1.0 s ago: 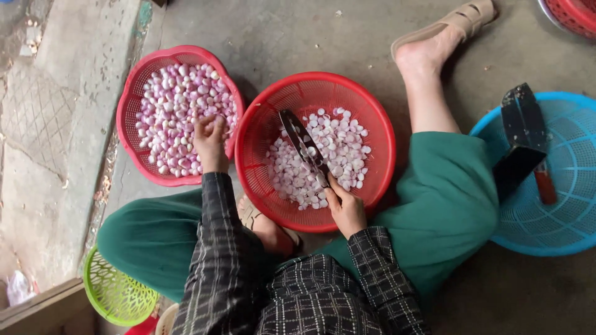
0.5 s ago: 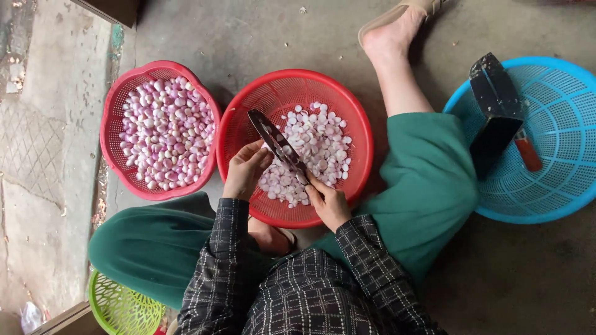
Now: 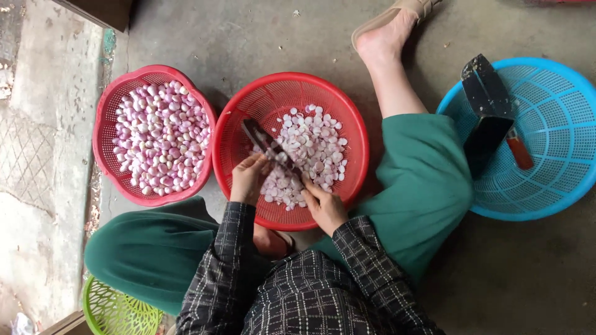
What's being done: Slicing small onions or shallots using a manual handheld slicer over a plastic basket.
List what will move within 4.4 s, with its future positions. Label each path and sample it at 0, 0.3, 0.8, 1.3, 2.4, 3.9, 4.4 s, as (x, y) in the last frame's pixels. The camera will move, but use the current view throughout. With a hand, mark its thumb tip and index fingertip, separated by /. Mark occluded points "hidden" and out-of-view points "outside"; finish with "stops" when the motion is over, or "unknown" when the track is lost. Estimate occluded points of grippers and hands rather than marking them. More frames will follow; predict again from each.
dark handheld slicer: (274, 151) (271, 156) (280, 151) (289, 144) (279, 151) (277, 158) (302, 143)
small peeled shallot: (266, 158) (260, 160) (274, 160) (287, 163) (272, 160) hidden hidden
left hand: (264, 154)/(263, 154) (262, 155)/(262, 152) (272, 155)/(272, 153) (284, 166)/(285, 160) (274, 153)/(272, 150) (274, 150)/(260, 145) (214, 155)/(212, 148)
right hand: (305, 194)/(304, 181) (303, 198)/(302, 185) (309, 195)/(309, 185) (313, 185)/(314, 173) (309, 195)/(308, 179) (312, 191)/(307, 174) (331, 185)/(330, 171)

